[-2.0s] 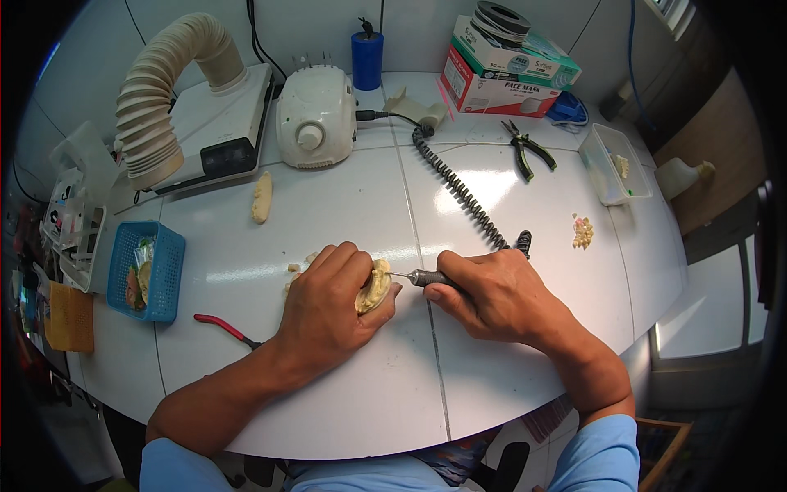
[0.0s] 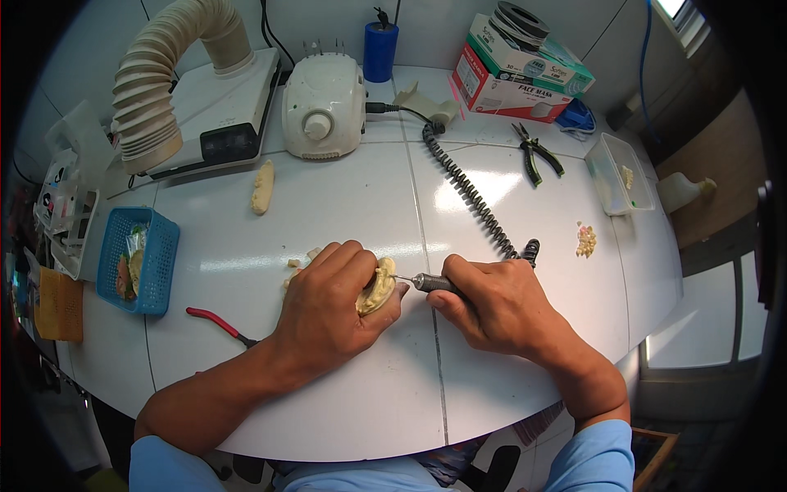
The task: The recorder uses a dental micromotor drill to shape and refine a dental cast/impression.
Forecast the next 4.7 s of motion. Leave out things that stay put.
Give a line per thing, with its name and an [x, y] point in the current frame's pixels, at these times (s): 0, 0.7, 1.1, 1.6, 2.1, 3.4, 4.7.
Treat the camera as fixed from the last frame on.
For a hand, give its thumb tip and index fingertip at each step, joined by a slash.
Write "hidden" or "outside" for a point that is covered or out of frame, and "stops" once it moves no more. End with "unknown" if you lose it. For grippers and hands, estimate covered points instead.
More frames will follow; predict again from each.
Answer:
micromotor drill handpiece: [449, 285] [448, 282] [448, 284] [448, 285] [448, 284] [448, 289] [481, 243]
right hand: [429, 296]/[462, 290] [429, 296]/[461, 289] [429, 296]/[463, 290] [430, 294]/[464, 289] [430, 296]/[464, 290] [431, 297]/[464, 291] [460, 251]/[490, 256]

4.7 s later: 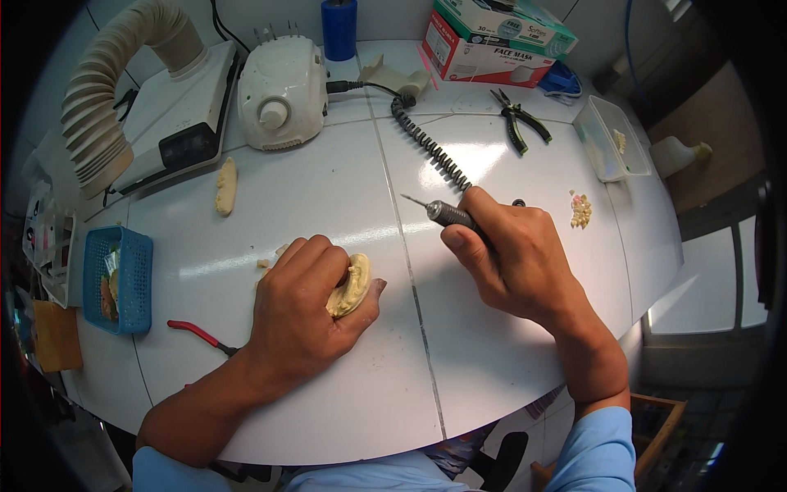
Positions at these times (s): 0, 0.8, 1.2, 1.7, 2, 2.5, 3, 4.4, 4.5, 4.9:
yellow dental cast: [352, 285] [497, 287] [492, 234] [467, 230] [476, 238] [465, 237] [460, 261] [461, 249] [459, 242] [449, 224]
micromotor drill handpiece: [464, 223] [624, 148] [632, 189] [604, 192] [625, 184] [536, 256] [531, 275] [530, 268] [534, 255] [524, 190]
left hand: [370, 289]/[340, 287] [520, 304]/[478, 295] [516, 254]/[474, 243] [499, 247]/[459, 242] [504, 261]/[455, 250] [481, 259]/[457, 243] [470, 282]/[441, 259] [472, 276]/[444, 255] [474, 270]/[441, 250] [474, 245]/[438, 234]
right hand: [439, 234]/[476, 235] [635, 144]/[599, 134] [673, 177]/[643, 162] [632, 151]/[638, 140] [619, 173]/[608, 174] [508, 251]/[534, 241] [506, 270]/[531, 278] [505, 262]/[533, 280] [511, 248]/[534, 268] [508, 183]/[523, 211]

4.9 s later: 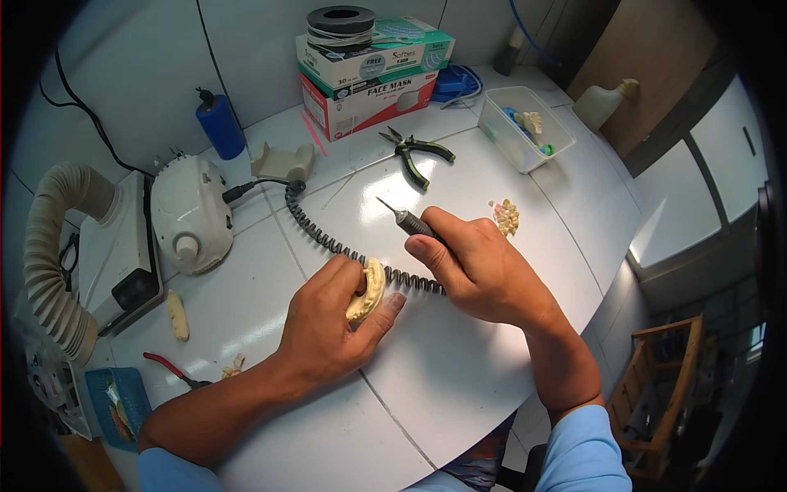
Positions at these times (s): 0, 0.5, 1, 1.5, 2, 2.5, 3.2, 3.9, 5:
micromotor drill handpiece: [428, 235] [433, 278] [426, 276] stops
left hand: [398, 302]/[363, 301] [381, 305]/[350, 303] [382, 308]/[348, 304] [378, 305]/[349, 306] [381, 309]/[348, 306] stops
right hand: [407, 238]/[436, 253] [411, 286]/[442, 284] [404, 283]/[437, 284] [402, 286]/[436, 285] stops

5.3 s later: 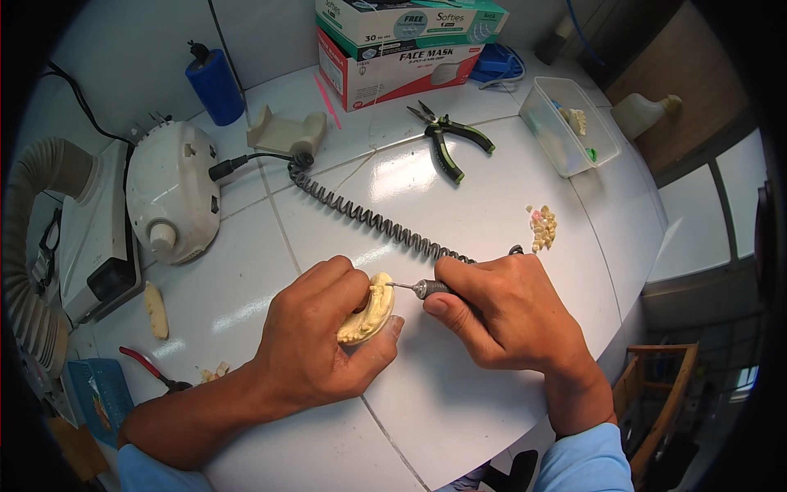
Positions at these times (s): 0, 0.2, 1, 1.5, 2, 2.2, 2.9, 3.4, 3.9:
right hand: [424, 302]/[461, 301] [427, 296]/[464, 296] [422, 305]/[457, 302] [418, 312]/[452, 308] stops

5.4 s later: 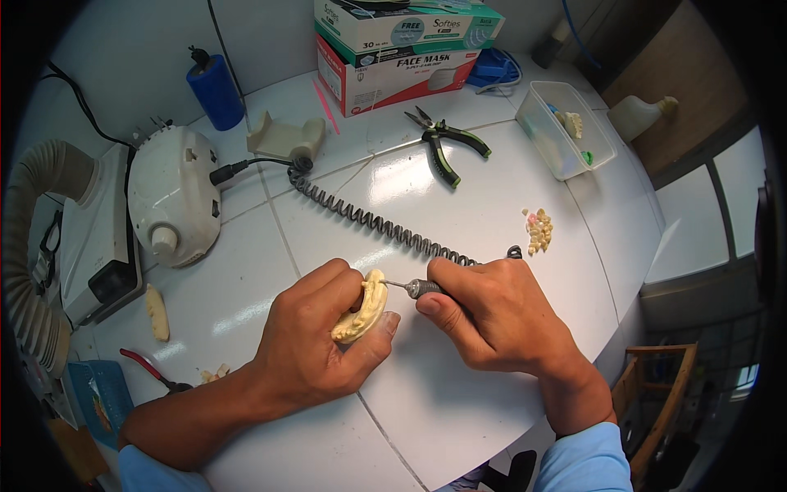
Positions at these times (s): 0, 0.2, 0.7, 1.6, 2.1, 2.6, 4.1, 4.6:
yellow dental cast: [365, 309] [366, 309] [369, 309] [374, 308] [379, 299] [386, 281] [392, 294] [389, 307]
micromotor drill handpiece: [444, 294] [443, 296] [442, 299] [460, 262] [471, 226] [465, 216] [476, 261] [466, 262]
right hand: [415, 306]/[449, 306] [417, 306]/[450, 304] [415, 310]/[452, 309] [432, 266]/[462, 277] [443, 231]/[461, 222] [433, 220]/[455, 215] [443, 269]/[447, 255] [437, 277]/[429, 268]

